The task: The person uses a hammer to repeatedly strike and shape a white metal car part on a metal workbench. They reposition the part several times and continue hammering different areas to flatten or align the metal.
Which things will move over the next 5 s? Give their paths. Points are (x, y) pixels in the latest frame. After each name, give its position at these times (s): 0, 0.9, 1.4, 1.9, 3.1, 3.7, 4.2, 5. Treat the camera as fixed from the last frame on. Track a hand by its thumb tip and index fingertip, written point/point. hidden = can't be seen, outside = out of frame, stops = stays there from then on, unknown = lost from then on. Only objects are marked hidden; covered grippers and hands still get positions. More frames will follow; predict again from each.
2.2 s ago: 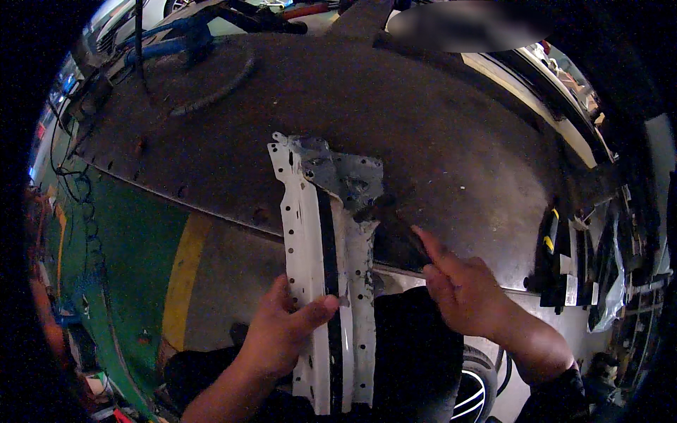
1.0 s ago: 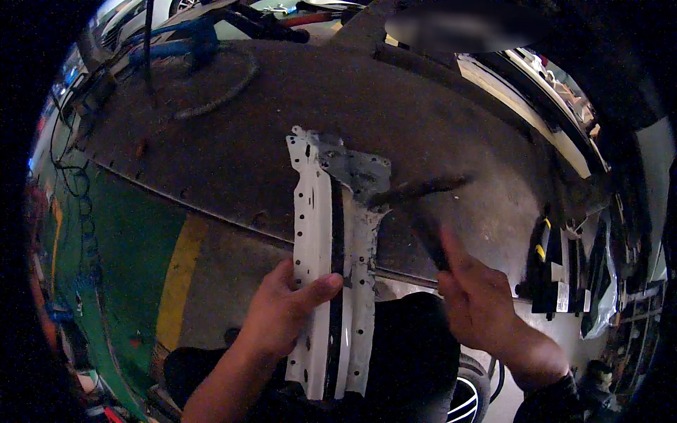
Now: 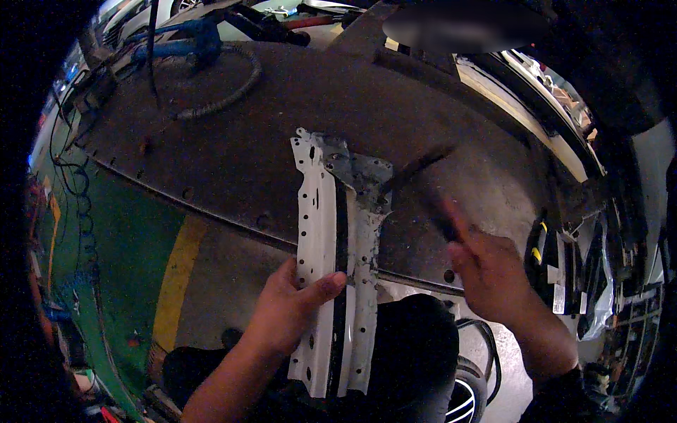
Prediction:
white metal car part: (337, 261) (326, 267) (322, 270) (334, 262) (325, 229) (293, 195) (272, 197) (333, 233)
dark hammer: (439, 209) (411, 249) (422, 221) (415, 248) (480, 222) (499, 229) stops
left hand: (347, 276)/(329, 266) (329, 298)/(309, 281) (328, 295)/(310, 279) (335, 284)/(320, 274) (329, 303)/(305, 255) (295, 346)/(260, 254) (285, 325)/(253, 251) (328, 343)/(298, 273)
right hand: (456, 254)/(452, 205) (438, 276)/(437, 229) (439, 269)/(439, 217) (431, 290)/(429, 239) (486, 248)/(496, 229) (490, 219)/(401, 179) (413, 229)/(342, 215) (410, 233)/(407, 219)

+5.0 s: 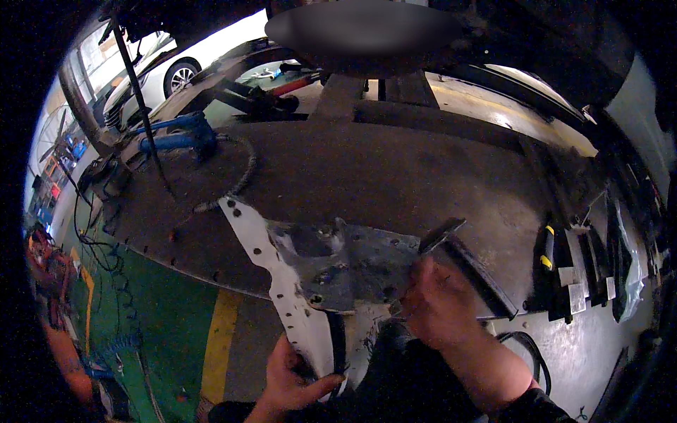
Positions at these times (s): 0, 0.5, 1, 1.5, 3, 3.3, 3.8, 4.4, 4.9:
white metal car part: (333, 296) (303, 348) (273, 376) (280, 404) (333, 356) (333, 355) (329, 360) (334, 412) outside
left hand: (341, 381)/(313, 330) (261, 350)/(276, 351) (243, 369)/(260, 374) (264, 403)/(269, 392) (300, 335)/(314, 342) (303, 335)/(319, 335) (320, 337)/(332, 335) (301, 376)/(305, 383) (332, 419)/(328, 405)
right hand: (398, 284)/(399, 269) (357, 305)/(340, 311) (335, 312)/(302, 331) (318, 343)/(305, 362) (396, 277)/(400, 270) (439, 258)/(448, 248) (464, 266)/(476, 248) (435, 418)/(400, 406) outside

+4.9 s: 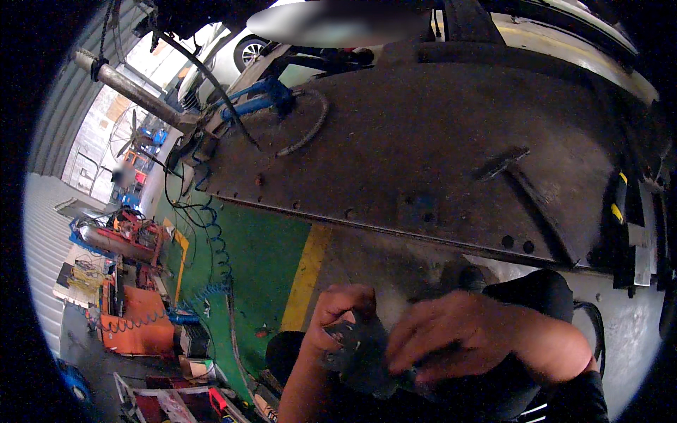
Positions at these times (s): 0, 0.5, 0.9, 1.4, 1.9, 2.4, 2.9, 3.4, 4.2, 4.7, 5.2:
white metal car part: (365, 360) (358, 371) (368, 317) (417, 261) (441, 255) (468, 254) (466, 243) (465, 233) (469, 231) (456, 235) (468, 231)
dark hammer: (532, 199) (532, 199) (532, 199) (532, 199) (532, 199) (548, 190) (483, 239) (438, 229) (436, 237) (443, 228) (447, 234)
small dark blue metal plate: (418, 209) (420, 202) (450, 191) (451, 167) stops
left hand: (358, 324)/(366, 318) (328, 353)/(347, 334) (340, 296)/(359, 292) (397, 252)/(413, 236) (415, 248)/(430, 237) (437, 250)/(452, 241) (435, 243)/(446, 230) (451, 238)/(457, 222) (451, 242)/(461, 225) (441, 248)/(444, 229) (447, 244)/(455, 226)
right hand: (419, 371)/(396, 356) (426, 236)/(421, 206) (432, 199)/(441, 173) (420, 272)/(424, 248) (479, 241)/(487, 220) (558, 227)/(568, 214) (475, 300)/(490, 280) (444, 282)/(438, 237) (445, 286)/(444, 247) (454, 284)/(450, 240) (458, 288)/(462, 248)

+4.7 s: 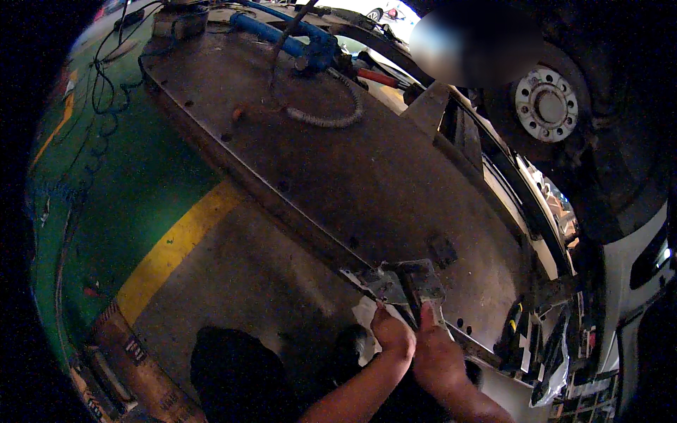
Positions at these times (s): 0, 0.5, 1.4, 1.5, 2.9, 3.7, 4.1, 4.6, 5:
white metal car part: (402, 300) (403, 300) (376, 330) (374, 333) (344, 323) (347, 328) (347, 325) (336, 325) (345, 326)
dark hammer: (410, 293) (405, 299) (488, 269) (487, 266) (457, 280) (408, 287) (409, 288) (412, 281) (414, 281)
left hand: (382, 306)/(391, 291) (380, 303)/(390, 290) (343, 318)/(358, 322) (339, 319)/(354, 323) (327, 289)/(329, 298) (338, 290)/(337, 296) (339, 287)/(340, 295) (331, 282)/(331, 292) (340, 280)/(343, 290)
right hand: (421, 344)/(429, 308) (418, 347)/(426, 316) (479, 301)/(477, 304) (479, 298)/(476, 301) (461, 312)/(468, 293) (429, 335)/(438, 299) (428, 331)/(443, 297) stops

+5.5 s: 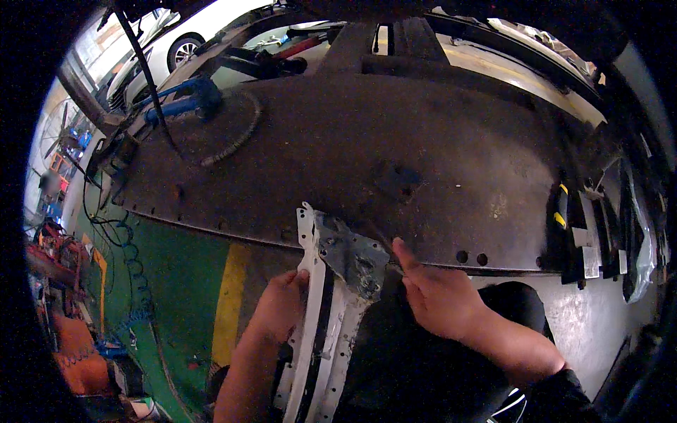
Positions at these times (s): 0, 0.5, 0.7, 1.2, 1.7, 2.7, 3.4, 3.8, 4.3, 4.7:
white metal car part: (330, 307) (335, 304) (333, 296) (341, 313) (350, 377) (348, 313) (357, 308) (356, 306) (352, 304) (345, 303)
dark hammer: (382, 235) (418, 218) (456, 196) (438, 209) (457, 195) (430, 203) (400, 227) (397, 226) (388, 224) (385, 224)
left hand: (305, 274)/(317, 279) (305, 274)/(319, 281) (292, 284)/(313, 290) (303, 303)/(320, 303) (298, 364)/(312, 345) (309, 302)/(324, 313) (329, 281)/(345, 285) (327, 280)/(338, 284) (323, 276)/(335, 280) (316, 274)/(330, 278)
right hand: (414, 284)/(406, 240) (427, 267)/(429, 221) (438, 255)/(445, 229) (427, 268)/(430, 252) (457, 222)/(468, 195) (440, 237)/(449, 206) (420, 275)/(414, 231) (419, 276)/(412, 229) (415, 270)/(404, 222) (409, 268)/(400, 221)

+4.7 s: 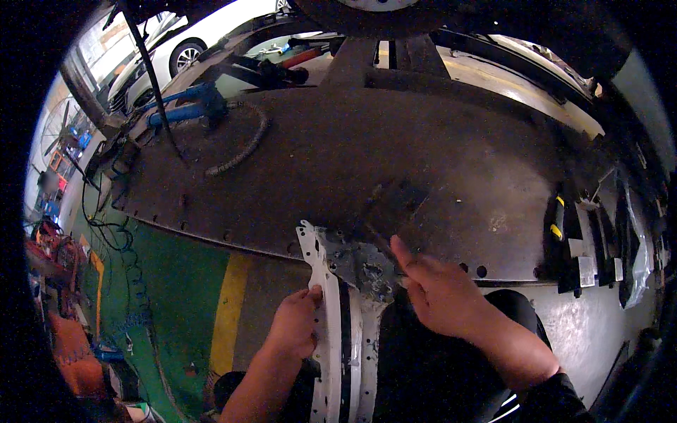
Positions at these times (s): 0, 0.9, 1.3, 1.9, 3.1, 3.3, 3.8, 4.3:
white metal car part: (347, 315) (348, 317) (349, 326) (345, 328) (309, 310) (301, 311) (336, 299) (356, 318)
dark hammer: (387, 239) (489, 202) (473, 210) (461, 219) stops
small dark blue metal plate: (402, 199) (402, 199) (402, 199) (402, 199) (373, 250) (368, 251) (370, 240) (370, 240)
left hand: (319, 287)/(332, 291) (303, 301)/(319, 301) (303, 314)/(321, 309) (309, 320)/(322, 326) (302, 348)/(305, 328) (302, 350)/(305, 330) (324, 364)/(309, 326) (321, 364)/(321, 341)
right hand: (410, 281)/(402, 236) (484, 219)/(495, 208) (473, 228)/(482, 219) (378, 319)/(376, 300) (391, 268)/(373, 240) (392, 272)/(384, 249) (384, 288)/(383, 294) (388, 265)/(386, 266)

